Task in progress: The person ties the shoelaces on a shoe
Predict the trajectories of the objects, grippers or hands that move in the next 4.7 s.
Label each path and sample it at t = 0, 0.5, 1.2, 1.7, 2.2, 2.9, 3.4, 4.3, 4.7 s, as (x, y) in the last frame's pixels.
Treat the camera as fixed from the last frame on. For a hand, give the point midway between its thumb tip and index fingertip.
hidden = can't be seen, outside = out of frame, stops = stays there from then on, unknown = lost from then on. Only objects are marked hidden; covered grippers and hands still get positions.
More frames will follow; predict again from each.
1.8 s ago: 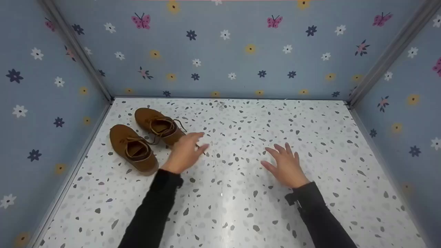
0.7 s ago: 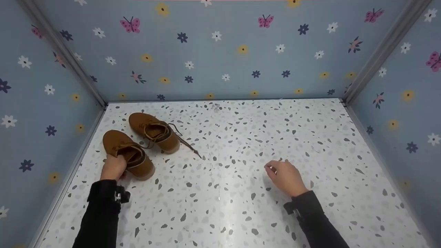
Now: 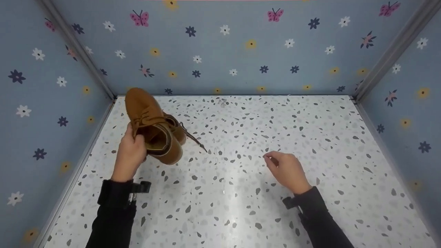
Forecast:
brown suede lace-up shoe: (152, 126) (228, 123) (250, 158) (245, 165) stops
brown shoelace: (147, 118) (226, 115) (249, 151) (245, 157) stops
left hand: (133, 122) (204, 114) (231, 148) (230, 153) (233, 153) (222, 155) (196, 150) (217, 154) (219, 156)
right hand: (259, 155) (263, 137) (259, 156) (256, 161) (254, 159) (254, 160) (267, 151) (268, 163) (265, 159)

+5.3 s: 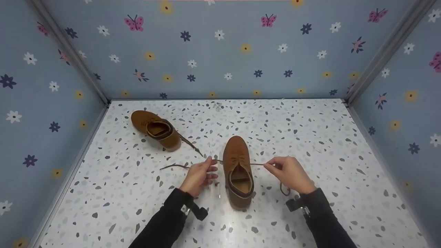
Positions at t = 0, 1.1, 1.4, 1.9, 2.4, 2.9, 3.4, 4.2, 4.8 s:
brown shoelace: (238, 162) (253, 165) (253, 165) (249, 163) (241, 161) (237, 160) (240, 162) stops
left hand: (209, 156) (264, 145) (258, 140) (230, 144) (218, 160) (223, 163) (229, 155) (232, 157) (224, 156)
right hand: (259, 164) (282, 171) (285, 170) (291, 160) (263, 123) (219, 124) (251, 166) (266, 151) (291, 132)

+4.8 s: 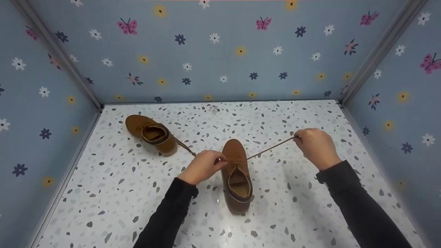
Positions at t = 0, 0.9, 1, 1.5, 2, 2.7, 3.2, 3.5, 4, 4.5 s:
left hand: (222, 160) (229, 158) (229, 158) (228, 156) (230, 156) (230, 159) (224, 162) (223, 165) (225, 167) (217, 166)
right hand: (288, 135) (246, 164) (243, 165) (237, 164) (238, 162) (237, 156) (278, 147) (285, 156) (243, 166) (253, 160)

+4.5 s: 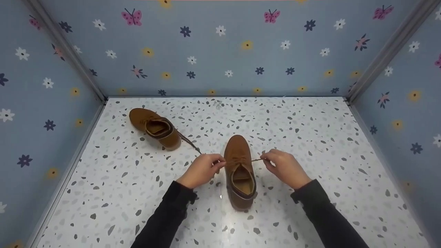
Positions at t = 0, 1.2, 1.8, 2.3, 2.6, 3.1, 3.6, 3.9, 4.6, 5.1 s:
left hand: (221, 161) (213, 167) (217, 176) (213, 154) (218, 142) (230, 136) (226, 152) stops
right hand: (257, 157) (264, 165) (260, 169) (260, 171) (260, 171) (259, 173) (266, 168) (270, 167) (275, 149) (213, 126)

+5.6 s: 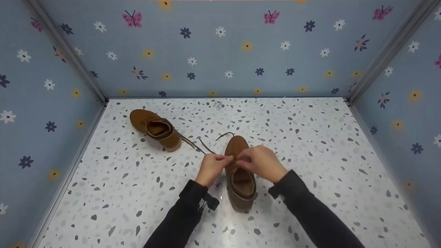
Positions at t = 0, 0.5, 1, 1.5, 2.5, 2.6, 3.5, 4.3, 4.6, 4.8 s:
left hand: (227, 154) (225, 153) (225, 155) (225, 159) (229, 162) (229, 161) (234, 172) (232, 158) stops
right hand: (232, 157) (226, 167) (229, 161) (234, 155) (239, 151) (240, 151) (239, 149) (237, 164) (234, 173) (235, 172)

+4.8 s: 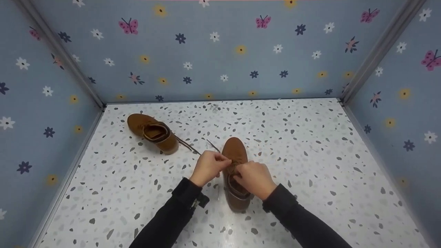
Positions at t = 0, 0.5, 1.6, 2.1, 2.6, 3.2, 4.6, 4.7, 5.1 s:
right hand: (231, 173) (233, 166) (233, 159) (231, 159) (234, 161) (237, 156) (234, 159) stops

